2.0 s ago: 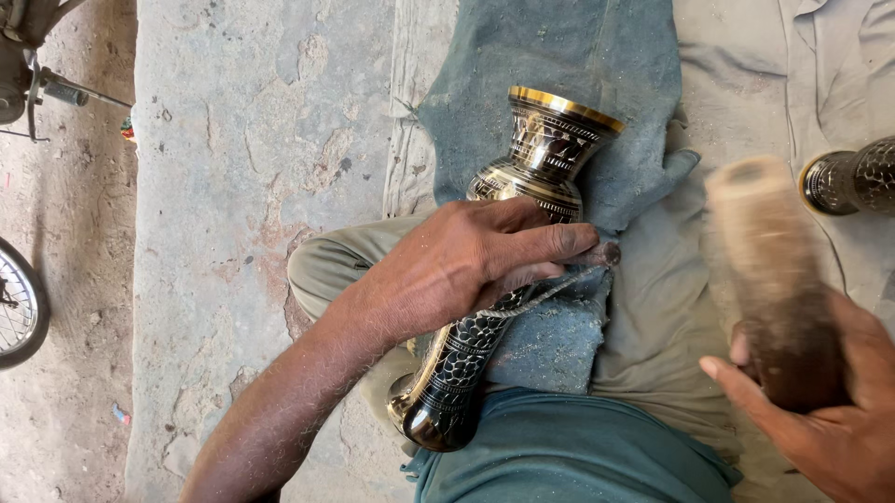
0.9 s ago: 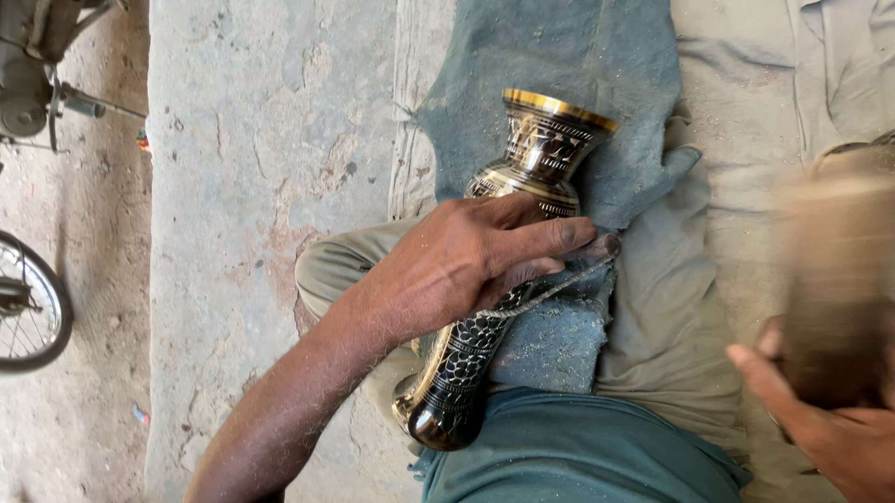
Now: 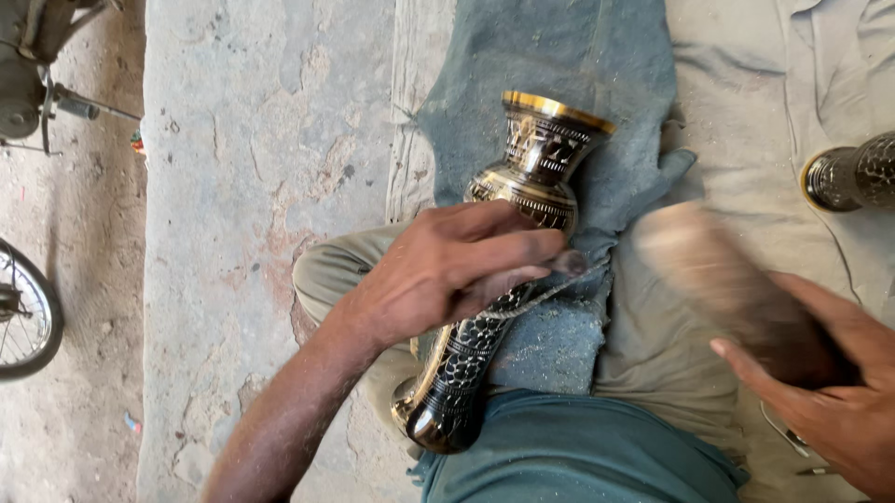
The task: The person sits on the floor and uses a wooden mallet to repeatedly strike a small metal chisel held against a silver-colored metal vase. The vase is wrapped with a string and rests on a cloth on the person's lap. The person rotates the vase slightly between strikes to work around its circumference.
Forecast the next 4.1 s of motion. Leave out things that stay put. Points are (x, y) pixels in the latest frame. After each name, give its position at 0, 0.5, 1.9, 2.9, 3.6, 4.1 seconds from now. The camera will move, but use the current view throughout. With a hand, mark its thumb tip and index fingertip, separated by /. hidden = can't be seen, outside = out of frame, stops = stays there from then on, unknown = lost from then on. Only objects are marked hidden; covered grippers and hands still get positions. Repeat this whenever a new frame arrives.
wooden mallet: (744, 299) (841, 364) (805, 294) (862, 307) (868, 306) (836, 286)
small metal chisel: (559, 264) (558, 240) (586, 244) stops
left hand: (548, 288)/(570, 248) (549, 271)/(569, 224) (556, 269)/(591, 220) (568, 264)/(600, 216) (567, 264)/(600, 213) (560, 266)/(592, 226)
right hand: (733, 363)/(762, 298) (761, 365)/(782, 353) (742, 352)/(777, 320) (749, 348)/(781, 344) (761, 346)/(793, 341) (760, 347)/(792, 320)

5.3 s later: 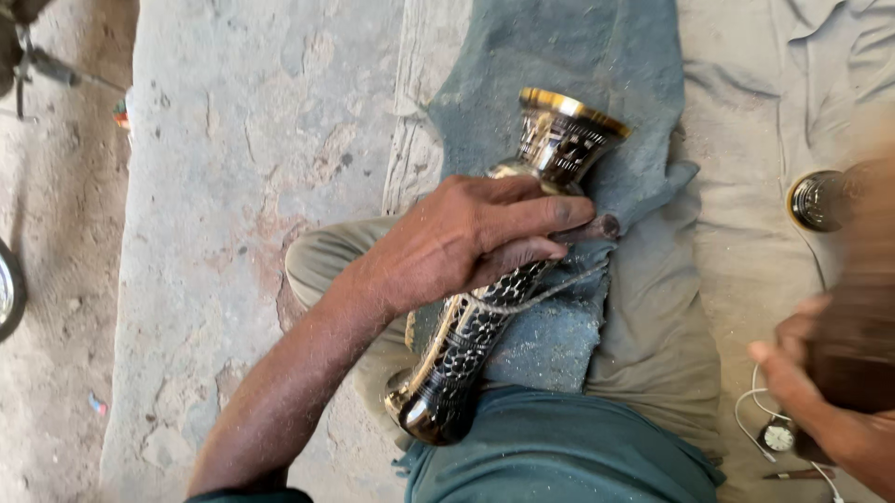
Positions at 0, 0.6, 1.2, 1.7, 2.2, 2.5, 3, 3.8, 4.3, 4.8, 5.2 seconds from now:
wooden mallet: (860, 314) (847, 284) (854, 276) (838, 279) (766, 276) (729, 292) (852, 288) (650, 334) (650, 334) (746, 328) (889, 251)
small metal chisel: (587, 231) (575, 231) (578, 236) (584, 239) (579, 236) (573, 238) (492, 274) (397, 318) (413, 359) (511, 205) (557, 188)
engraved metal vase with gold rim: (501, 265) (500, 265) (500, 265) (500, 265) (500, 265) (499, 267) (502, 266) (539, 256) (539, 259) (520, 267) (513, 268)
left hand: (561, 256)/(589, 207) (559, 263)/(573, 216) (557, 264)/(579, 214) (555, 268)/(575, 220) (556, 265)/(577, 216) (557, 266)/(582, 220) (522, 291)/(534, 260) (414, 324)/(404, 308) (452, 358)/(430, 342) (521, 245)/(512, 198) (555, 234)/(559, 164)
right hand: (735, 364)/(759, 324) (760, 377)/(788, 333) (756, 365)/(785, 366) (754, 359)/(780, 348) (747, 337)/(778, 308) (765, 355)/(777, 326) (739, 352)/(772, 327) (656, 170)/(673, 123) (698, 161)/(710, 110) (753, 336)/(783, 256) (817, 320)/(864, 262)

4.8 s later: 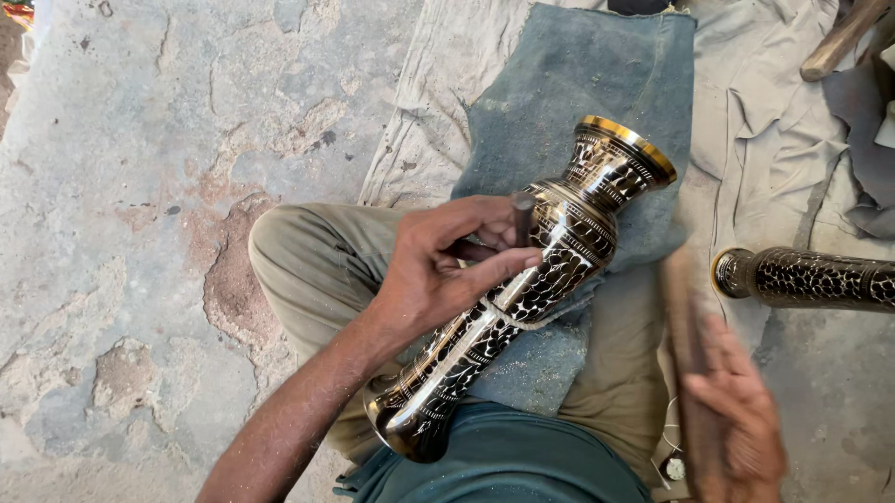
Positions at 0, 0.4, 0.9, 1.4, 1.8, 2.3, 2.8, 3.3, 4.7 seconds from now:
wooden mallet: (694, 370) (819, 321) (874, 194) (755, 271) (763, 261) (775, 244) (842, 200) (749, 216) (858, 179)
small metal chisel: (523, 224) (575, 217) (593, 227) (594, 239) (597, 240) (596, 239) (587, 232) (564, 226) (555, 234)
left hand: (526, 264)/(524, 218) (564, 260)/(582, 195) (570, 264)/(597, 208) (574, 269)/(602, 214) (577, 269)/(606, 215) (572, 270)/(602, 218) (567, 261)/(592, 209) (549, 262)/(571, 211) (536, 266)/(559, 221)
right hand: (684, 378)/(710, 313) (737, 370)/(776, 328) (827, 303)/(838, 286) (859, 343)/(813, 318) (821, 309)/(825, 304) (807, 311)/(818, 309) (804, 300)/(812, 279) (768, 299)/(769, 259) (718, 293)/(701, 236)

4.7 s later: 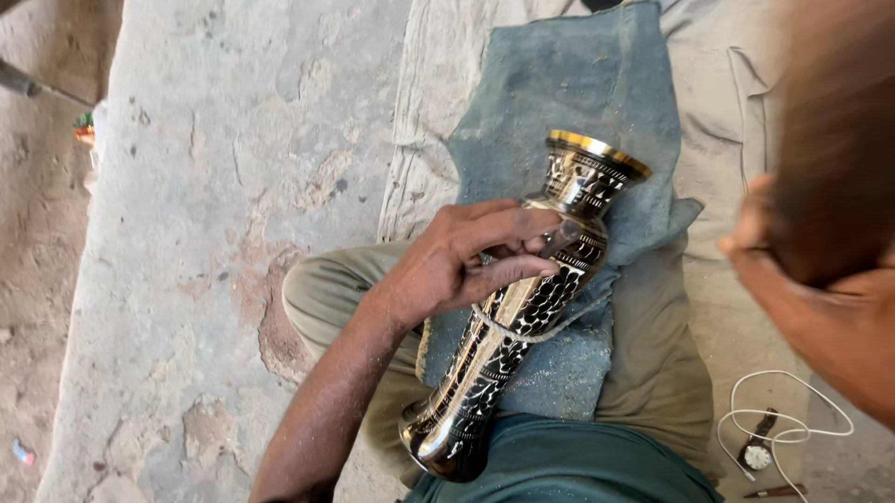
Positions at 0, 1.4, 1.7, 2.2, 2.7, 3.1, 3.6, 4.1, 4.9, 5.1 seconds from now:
wooden mallet: (836, 140) (735, 258) (863, 191) (835, 199) (799, 201) (773, 203) (851, 166) (859, 319) (762, 386) (750, 325)
small metal chisel: (557, 240) (576, 241) (584, 236) (591, 235) (573, 215) (575, 223) (576, 232) (575, 229) (365, 297) (501, 287)
left hand: (544, 274)/(558, 227) (566, 269)/(587, 219) (567, 269)/(590, 216) (571, 268)/(596, 214) (570, 256)/(585, 205) (562, 260)/(576, 208) (564, 262)/(579, 213) (565, 259)/(581, 209) (395, 305)/(383, 285) (516, 314)/(513, 283)
right hand: (743, 270)/(712, 214) (815, 320)/(821, 304) (815, 308)/(825, 295) (823, 296)/(839, 289) unknown

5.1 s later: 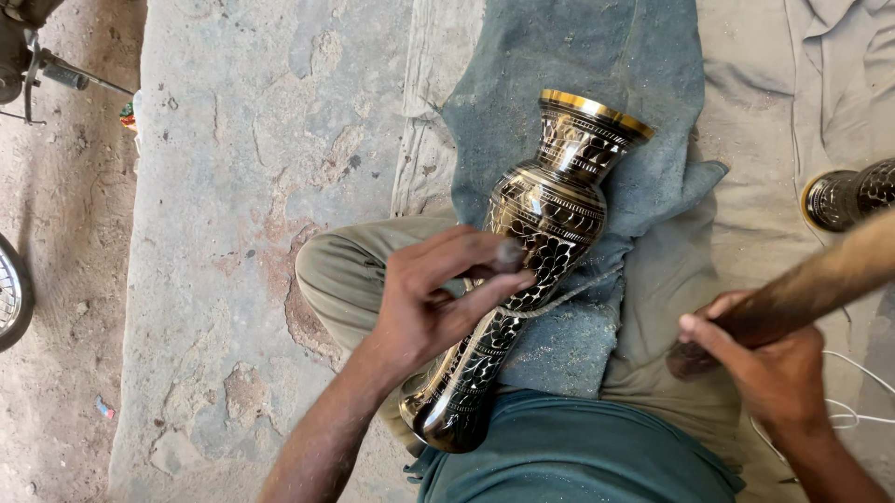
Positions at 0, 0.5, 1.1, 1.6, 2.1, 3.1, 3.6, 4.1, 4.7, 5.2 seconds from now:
wooden mallet: (790, 300) (850, 334) (737, 148) (768, 142) (886, 301) outside (771, 264) outside (831, 242) (773, 264)
small metal chisel: (501, 260) (574, 232) (585, 227) (583, 227) (590, 226) (596, 229) stops
left hand: (516, 287)/(513, 256) (566, 267)/(573, 220) (567, 261)/(584, 214) (565, 259)/(581, 210) (572, 257)/(588, 205) (575, 261)/(597, 210) (579, 260)/(604, 206) (582, 259)/(606, 204) stops
right hand: (699, 330)/(712, 319) (749, 343)/(781, 307) (722, 275)/(747, 216) (705, 268)/(737, 213) (769, 290)/(800, 278) (797, 313)/(809, 278) (887, 307)/(839, 295) (886, 366)/(828, 332) outside/(845, 312) outside/(854, 315)

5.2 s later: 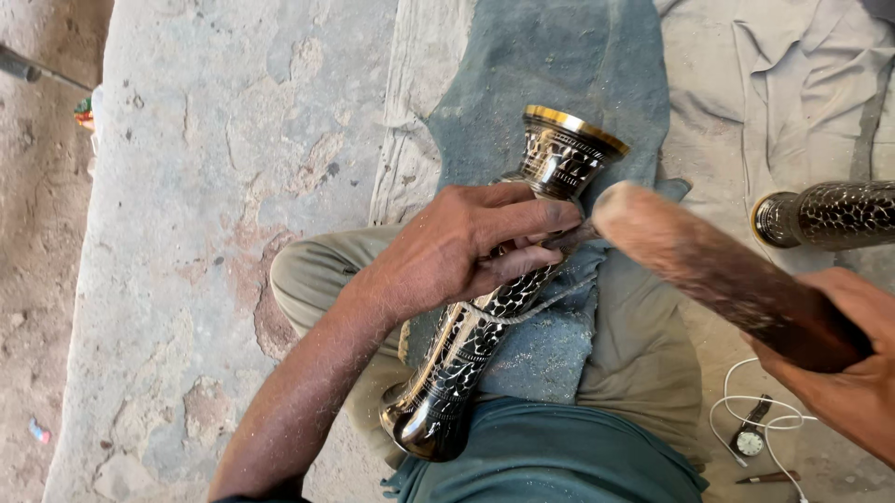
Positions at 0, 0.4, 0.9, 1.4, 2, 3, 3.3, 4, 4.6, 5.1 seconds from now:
wooden mallet: (727, 277) (820, 232) (863, 229) (734, 276) (842, 323) (606, 169) (741, 116) (611, 162) (781, 143) (853, 144)
small metal chisel: (573, 236) (580, 229) (581, 230) (564, 230) (532, 214) (534, 226) (539, 225) stops
left hand: (557, 262)/(576, 214) (559, 262)/(580, 208) (557, 260)/(581, 210) (553, 255)/(575, 206) (540, 250)/(535, 206) (535, 258)/(534, 205) (535, 259)/(534, 212) (536, 256)/(542, 209) (539, 257)/(548, 206) (539, 255)/(547, 201)
right hand: (852, 320)/(798, 323) (813, 297)/(808, 309) (804, 302)/(805, 309) (752, 340)/(767, 308) (770, 342)/(774, 314) (732, 237)/(727, 180) (719, 220)/(721, 154) (716, 233)/(714, 176) (745, 248)/(749, 216) (802, 271)/(811, 254)

